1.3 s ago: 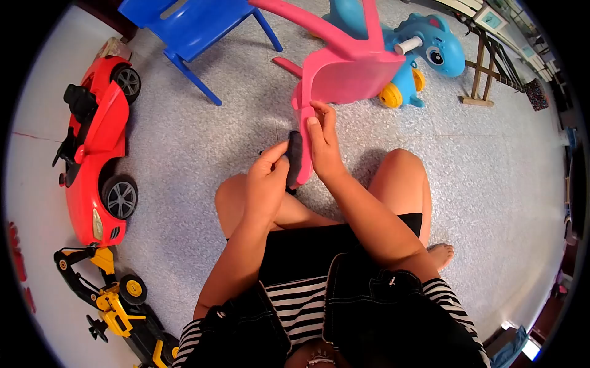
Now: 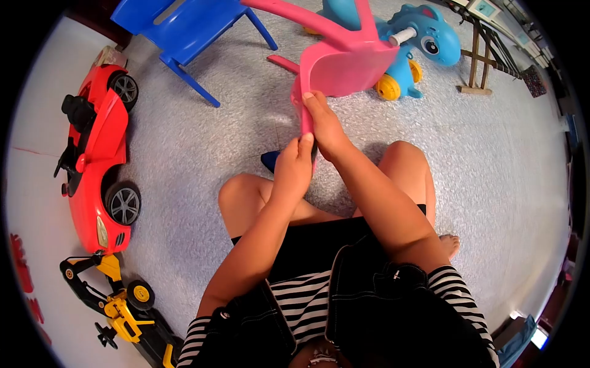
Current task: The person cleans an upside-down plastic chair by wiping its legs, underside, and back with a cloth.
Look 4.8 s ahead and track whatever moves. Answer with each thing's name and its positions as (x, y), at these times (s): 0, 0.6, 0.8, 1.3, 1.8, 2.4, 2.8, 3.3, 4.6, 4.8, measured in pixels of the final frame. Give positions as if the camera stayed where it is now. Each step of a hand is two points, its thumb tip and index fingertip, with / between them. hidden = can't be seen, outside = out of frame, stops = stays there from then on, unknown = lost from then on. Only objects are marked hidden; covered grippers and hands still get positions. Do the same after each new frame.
pink plastic chair: (334, 66) (331, 67) (334, 66) (335, 68) (335, 69) (338, 69) (336, 71) (325, 77) (278, 113) (281, 124)
blue and gray cloth: (273, 160) (287, 160) (285, 159) (289, 156) (303, 134) (306, 135) (291, 162) (249, 161) (224, 90) (228, 120)
left hand: (308, 134)/(308, 144) (311, 174)/(298, 164) (316, 166)/(305, 158) (306, 104)/(306, 113) (315, 128)/(307, 132) (316, 129)/(311, 136) (315, 170)/(302, 162) (224, 146)/(231, 149) (237, 88)/(232, 85) (273, 136)/(261, 126)
right hand: (306, 94)/(298, 97) (305, 92)/(298, 96) (307, 92)/(301, 97) (316, 92)/(295, 97) (315, 93)/(294, 104) (316, 94)/(297, 102) (315, 98)/(295, 106) (292, 100)/(276, 106) (289, 142)/(306, 121) (288, 151)/(304, 129)

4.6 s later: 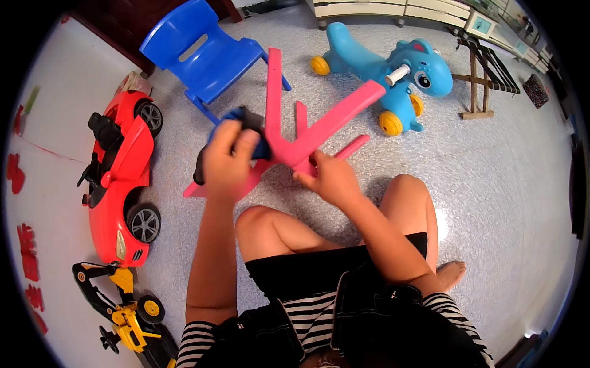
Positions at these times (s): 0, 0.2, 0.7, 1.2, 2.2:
pink plastic chair: (288, 153) (290, 162) (291, 159) (292, 175) (285, 173)
blue and gray cloth: (242, 133) (245, 158) (243, 156) (240, 167) (233, 172)
left hand: (252, 133)/(248, 130) (283, 173)/(272, 164) (278, 146)/(260, 145) (274, 154)/(260, 156) (253, 175)/(259, 172)
right hand: (297, 178)/(312, 160) (297, 186)/(311, 167) (296, 181)/(307, 163) (297, 199)/(307, 177) (298, 195)/(308, 174)

